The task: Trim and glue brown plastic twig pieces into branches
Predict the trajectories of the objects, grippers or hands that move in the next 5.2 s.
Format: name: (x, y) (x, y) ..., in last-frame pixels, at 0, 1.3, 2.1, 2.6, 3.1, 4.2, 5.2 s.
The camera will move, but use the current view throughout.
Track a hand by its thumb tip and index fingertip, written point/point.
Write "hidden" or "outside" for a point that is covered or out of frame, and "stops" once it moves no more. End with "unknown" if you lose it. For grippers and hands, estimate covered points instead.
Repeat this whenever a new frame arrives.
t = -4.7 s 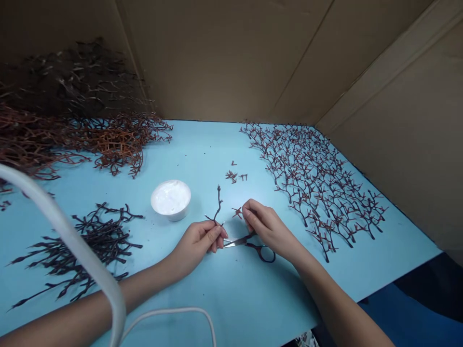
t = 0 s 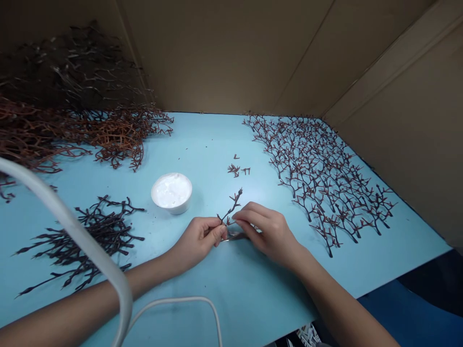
dark brown plastic branch stem: (226, 215) (235, 236) (237, 242) (237, 244) (235, 245) (220, 228) (216, 219)
small reddish-brown twig piece: (228, 222) (227, 237) (234, 246) (233, 251) (231, 253) hidden hidden
small reddish-brown twig piece: (234, 199) (234, 199) (234, 199) (234, 199) (234, 199) (232, 203) (230, 218)
left hand: (225, 227)/(222, 242) (232, 236)/(231, 226) (236, 253)/(236, 249) (237, 258)/(233, 258) (236, 263)/(233, 264) (230, 234)/(228, 233) (226, 224)/(222, 229)
right hand: (241, 219)/(233, 223) (249, 203)/(248, 212) (245, 212)/(243, 218) (242, 218)/(242, 224) (240, 221)/(237, 228) (235, 203)/(231, 206) (233, 216)/(235, 221)

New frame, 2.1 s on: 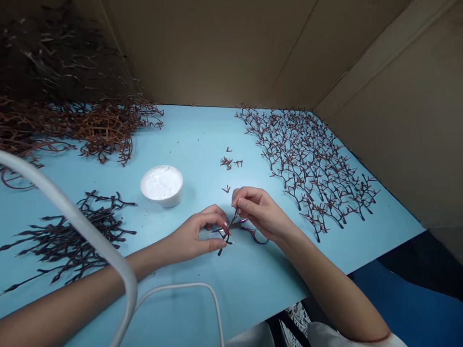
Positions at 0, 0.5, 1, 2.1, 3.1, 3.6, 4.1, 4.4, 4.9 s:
dark brown plastic branch stem: (228, 229) (228, 231) (227, 232) (213, 218) (208, 209) (208, 210) (208, 210) (209, 206) (211, 205)
small reddish-brown twig piece: (226, 189) (226, 189) (226, 189) (224, 194) (221, 207) (221, 208) (221, 208) (221, 205) (220, 212)
left hand: (227, 241)/(228, 237) (229, 246)/(225, 246) (228, 250)/(226, 252) (222, 224)/(220, 223) (218, 214)/(214, 219) (219, 214)/(213, 219) (220, 215)/(211, 218) (218, 212)/(215, 213) (218, 213)/(212, 216)
right hand: (235, 200)/(234, 207) (232, 205)/(233, 212) (229, 208)/(228, 216) (227, 194)/(224, 197) (225, 206)/(227, 211) (223, 207)/(225, 215) (222, 207)/(224, 214) (237, 189)/(236, 198) (243, 162)/(238, 164)

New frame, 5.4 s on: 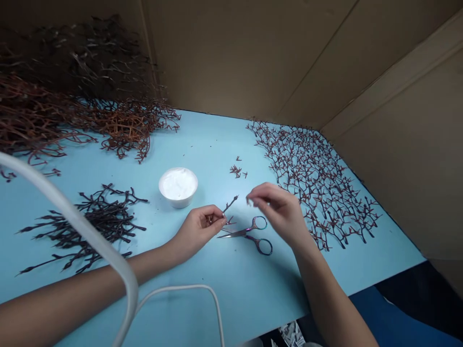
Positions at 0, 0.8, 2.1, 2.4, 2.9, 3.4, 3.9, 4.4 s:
small reddish-brown twig piece: (247, 200) (228, 215) (226, 214) (232, 214) (225, 214) stops
left hand: (227, 220)/(223, 224) (221, 225)/(218, 233) stops
right hand: (254, 196)/(248, 199) (234, 213)/(227, 220) (233, 217)/(223, 220) (237, 211)/(231, 216) (232, 214)/(225, 219) (232, 216)/(223, 219) stops

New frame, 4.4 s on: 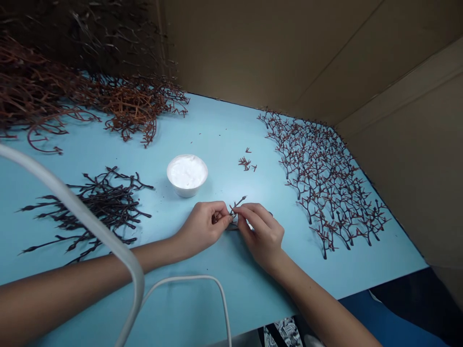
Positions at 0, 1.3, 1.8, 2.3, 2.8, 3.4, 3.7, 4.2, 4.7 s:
dark brown plastic branch stem: (231, 211) (230, 210) (234, 214) (241, 242) (238, 247) (233, 246) (235, 239) (233, 238) (230, 236)
small reddish-brown twig piece: hidden hidden hidden (236, 247) (235, 249) (221, 240) stops
small reddish-brown twig piece: hidden hidden hidden (240, 251) (240, 256) (243, 251) (243, 242) (242, 243) (238, 241)
small reddish-brown twig piece: (234, 208) (250, 198) (245, 203) hidden hidden (245, 207) (240, 209) (235, 210) (235, 214)
left hand: (231, 217)/(225, 227) (226, 217)/(226, 225) (227, 219)/(230, 226) (236, 215)/(249, 231) (244, 225)/(245, 235) (242, 226)/(230, 228) (238, 221)/(227, 226) stops
right hand: (242, 212)/(232, 212) (252, 201)/(249, 200) (249, 200)/(244, 202) (248, 205)/(244, 211) (249, 209)/(246, 215) (249, 207)/(247, 212) (245, 211)/(243, 215) (239, 211)/(237, 216) (238, 215)/(236, 220)

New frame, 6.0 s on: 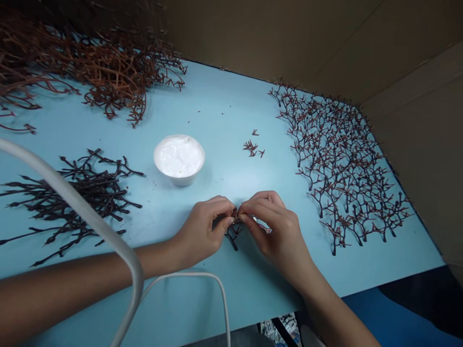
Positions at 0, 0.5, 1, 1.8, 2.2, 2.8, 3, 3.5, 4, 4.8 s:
dark brown plastic branch stem: (229, 233) (231, 232) (232, 230) (233, 231) (232, 227) (231, 222) stops
small reddish-brown twig piece: (237, 215) (236, 212) (236, 212) (236, 213) (235, 207) (235, 203) (234, 202) (232, 202) stops
small reddish-brown twig piece: (262, 153) (262, 153) (262, 153) (262, 153) (262, 153) (261, 155) (267, 165) (245, 205) (237, 205) (234, 204)
left hand: (230, 218)/(227, 227) (226, 216)/(227, 229) (226, 215)/(230, 226) (226, 215)/(230, 230) (228, 211)/(226, 222) (243, 210)/(235, 210) stops
right hand: (242, 213)/(238, 221) (240, 212)/(236, 223) (239, 213)/(238, 220) (237, 216)/(231, 220) (262, 199)/(252, 189) (264, 156)/(255, 153) (272, 165)/(261, 166) (249, 209)/(246, 209) (238, 206)/(235, 208) (237, 206)/(234, 208)

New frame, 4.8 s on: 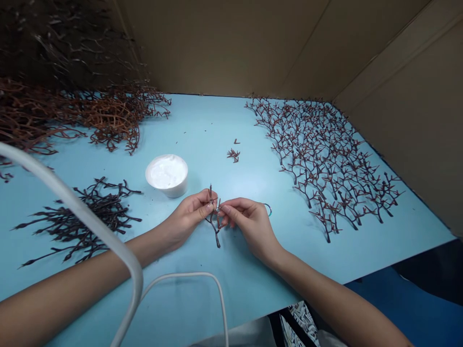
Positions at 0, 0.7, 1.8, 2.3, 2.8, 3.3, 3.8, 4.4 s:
dark brown plastic branch stem: (213, 220) (212, 223) (218, 226) (216, 229) (213, 230) (214, 221) (222, 233) (215, 232)
small reddish-brown twig piece: (219, 227) (217, 231) (220, 235) (218, 235) (215, 236) (222, 230) (227, 251) (220, 247)
small reddish-brown twig piece: (218, 204) (218, 205) (221, 206) (222, 207) (219, 209) (222, 210) (231, 224) (225, 220)
left hand: (220, 204)/(217, 208) (218, 203)/(216, 211) (223, 203)/(219, 213) (223, 204)/(218, 214) (223, 204)/(217, 214) (216, 206)/(214, 211) (224, 220)/(220, 225) (224, 216)/(219, 221)
right hand: (221, 206)/(219, 207) (219, 207)/(218, 211) (224, 208)/(222, 214) (223, 211)/(220, 215) (221, 212)/(218, 216) (240, 205)/(231, 197) (232, 223)/(228, 226) (227, 222)/(228, 235)

